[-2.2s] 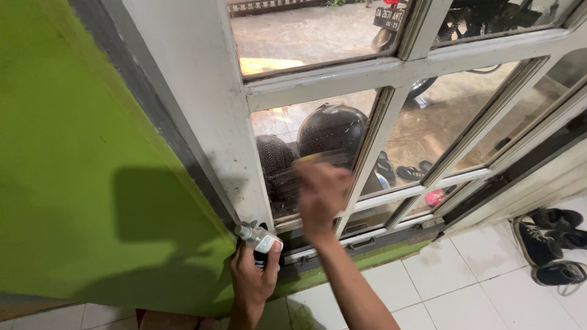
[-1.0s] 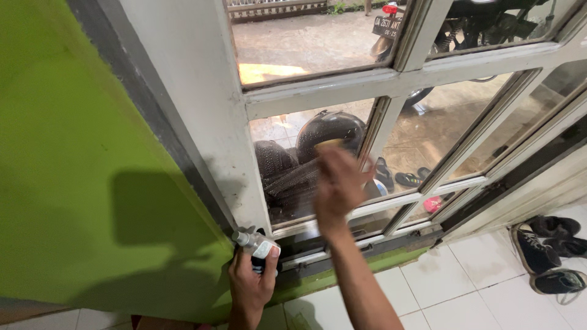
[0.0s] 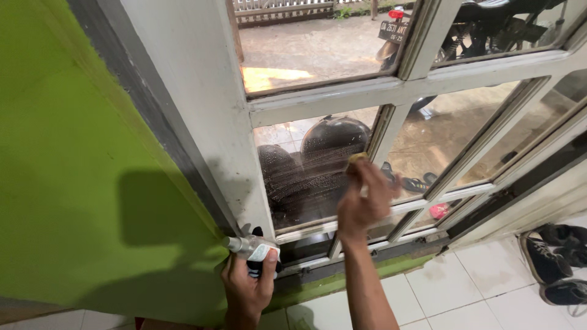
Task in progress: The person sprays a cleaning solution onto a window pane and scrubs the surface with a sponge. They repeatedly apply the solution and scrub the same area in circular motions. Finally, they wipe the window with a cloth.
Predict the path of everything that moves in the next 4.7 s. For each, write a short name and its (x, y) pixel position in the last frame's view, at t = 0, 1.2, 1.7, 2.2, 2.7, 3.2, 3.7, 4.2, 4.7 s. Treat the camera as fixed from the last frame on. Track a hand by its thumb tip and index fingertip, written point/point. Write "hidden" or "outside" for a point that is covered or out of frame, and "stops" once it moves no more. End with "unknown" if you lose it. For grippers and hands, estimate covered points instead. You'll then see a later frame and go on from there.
small yellow sponge: (357, 162) (365, 131) (353, 124) (283, 128) (277, 132) (271, 160) (285, 223) (282, 176) (301, 198)
right hand: (345, 166)/(347, 161) (355, 137)/(359, 131) (343, 131)/(344, 124) (286, 141)/(278, 135) (285, 146)/(275, 138) (280, 168)/(267, 169) (287, 235)/(281, 234) (288, 187)/(280, 190) (296, 207)/(288, 208)

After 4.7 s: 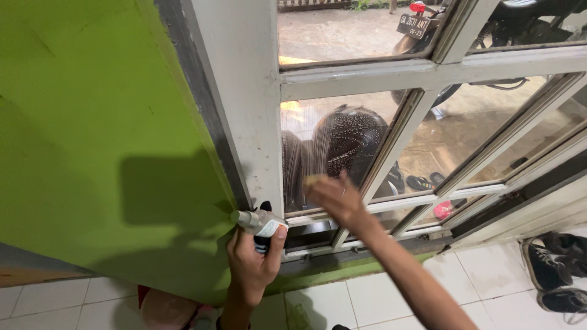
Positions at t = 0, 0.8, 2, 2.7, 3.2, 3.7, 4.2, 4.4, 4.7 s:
small clear spray bottle: (263, 224) (262, 223) (281, 220) (287, 223) stops
small yellow sponge: (315, 182) (327, 104) (347, 145) (364, 137) (356, 177) (343, 205) (379, 98) (361, 158) (338, 208)
black cloth with white stripes: (262, 245) (262, 243) (281, 241) (287, 242) stops
left hand: (279, 226)/(272, 218) (279, 226)/(272, 219) (297, 225)/(291, 217) (303, 228)/(298, 222) (303, 227)/(297, 220) (306, 227)/(301, 223) (305, 226)/(299, 220) stops
right hand: (309, 191)/(302, 191) (333, 121)/(321, 119) (349, 151)/(334, 154) (367, 142)/(354, 135) (357, 186)/(349, 186) (344, 218)/(338, 213) (380, 107)/(372, 105) (360, 168)/(351, 165) (342, 221)/(334, 215)

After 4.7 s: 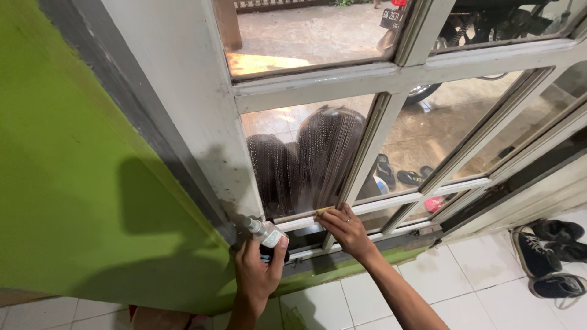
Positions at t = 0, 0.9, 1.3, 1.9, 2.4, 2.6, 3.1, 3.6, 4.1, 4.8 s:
small clear spray bottle: (268, 233) (267, 230) (269, 232) (271, 241) (274, 246) (274, 247) (270, 246) (272, 241) (273, 238) (261, 238)
small yellow sponge: (324, 212) (332, 195) (335, 184) (334, 183) (326, 207) (323, 208) (337, 185) (334, 192) (330, 197) (293, 211)
black cloth with white stripes: (267, 254) (265, 251) (268, 253) (270, 263) (272, 267) (273, 267) (269, 266) (270, 261) (272, 258) (261, 258)
left hand: (282, 238)/(277, 232) (281, 236)/(273, 226) (285, 238)/(275, 226) (287, 246)/(284, 243) (289, 253)/(283, 246) (290, 252)/(284, 245) (284, 251)/(281, 247) (286, 245)/(282, 244) (287, 243)/(281, 239) (275, 241)/(271, 240)
right hand: (329, 224)/(320, 219) (331, 206)/(322, 204) (335, 192)/(333, 189) (338, 181)/(344, 176) (323, 213)/(332, 203) (320, 212)/(329, 204) (334, 190)/(340, 185) (332, 197)/(337, 191) (326, 201)/(327, 197) (295, 219)/(296, 213)

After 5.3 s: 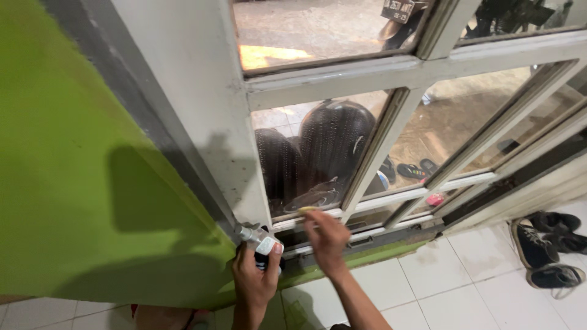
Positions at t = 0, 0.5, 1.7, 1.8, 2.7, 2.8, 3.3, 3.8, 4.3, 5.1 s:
small clear spray bottle: (260, 241) (262, 239) (260, 242) (260, 243) (261, 243) (261, 242) (273, 241) (274, 237) (273, 237) (257, 239)
small yellow sponge: (307, 211) (285, 219) (284, 204) (298, 204) (305, 196) (326, 181) (346, 167) (352, 150) (334, 153) (285, 195)
black cloth with white stripes: (261, 261) (262, 261) (261, 263) (261, 263) (262, 264) (262, 263) (272, 262) (275, 259) (273, 258) (260, 261)
left hand: (276, 244)/(270, 239) (278, 244)/(269, 237) (275, 246)/(269, 241) (274, 247)/(268, 241) (277, 246)/(271, 240) (277, 246)/(272, 241) (288, 245)/(282, 240) (291, 241)/(285, 236) (288, 241)/(282, 234) (275, 244)/(268, 237)
right hand: (304, 215)/(304, 209) (287, 225)/(289, 218) (284, 213)/(286, 207) (292, 207)/(295, 203) (296, 200)/(304, 194) (319, 185)/(324, 182) (339, 173)/(342, 168) (348, 161)/(354, 153) (331, 163)/(333, 158) (281, 206)/(282, 199)

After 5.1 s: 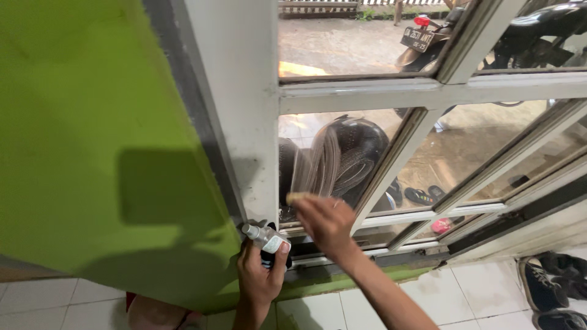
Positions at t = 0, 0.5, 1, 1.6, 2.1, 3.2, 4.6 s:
small clear spray bottle: (267, 238) (263, 243) (265, 250) (262, 252) (263, 254) (266, 252) (267, 241)
small yellow sponge: (296, 198) (286, 122) (284, 225) (293, 122) (284, 228) (295, 216) (318, 137)
black cloth with white stripes: (268, 259) (263, 264) (264, 271) (263, 275) (262, 277) (266, 274) (267, 264)
left hand: (283, 244)/(277, 237) (278, 248)/(273, 241) (281, 257)/(272, 247) (279, 259)/(272, 250) (279, 262)/(270, 253) (283, 259)/(274, 250) (283, 248)/(276, 240)
right hand: (292, 208)/(294, 201) (294, 138)/(296, 134) (284, 234)/(285, 226) (293, 134)/(295, 130) (286, 235)/(286, 227) (292, 225)/(295, 219) (318, 146)/(322, 143)

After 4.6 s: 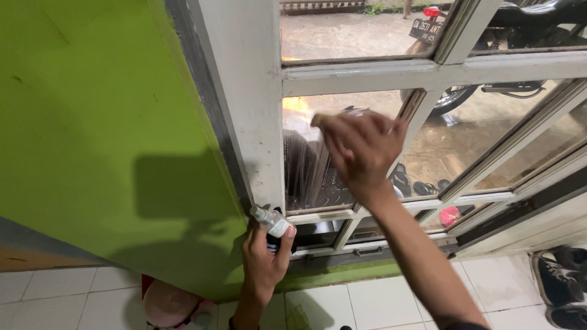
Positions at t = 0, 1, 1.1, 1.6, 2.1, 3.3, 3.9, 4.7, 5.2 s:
small clear spray bottle: (273, 222) (285, 198) (285, 195) (280, 198) (279, 201) (281, 202) stops
small yellow sponge: (320, 120) (337, 121) (334, 149) (307, 128) (388, 102) (344, 196) (394, 101) (363, 154) (357, 171)
black cloth with white stripes: (273, 243) (284, 222) (283, 219) (280, 222) (278, 223) (280, 223) stops
left hand: (288, 228)/(282, 222) (303, 209)/(294, 196) (303, 205)/(293, 193) (299, 206)/(290, 194) stops
right hand: (321, 129)/(324, 126) (339, 133)/(344, 127) (330, 160)/(336, 155) (301, 137)/(305, 129) (378, 104)/(387, 106) (339, 205)/(344, 199) (382, 107)/(394, 106) (359, 163)/(366, 157) (348, 180)/(356, 175)

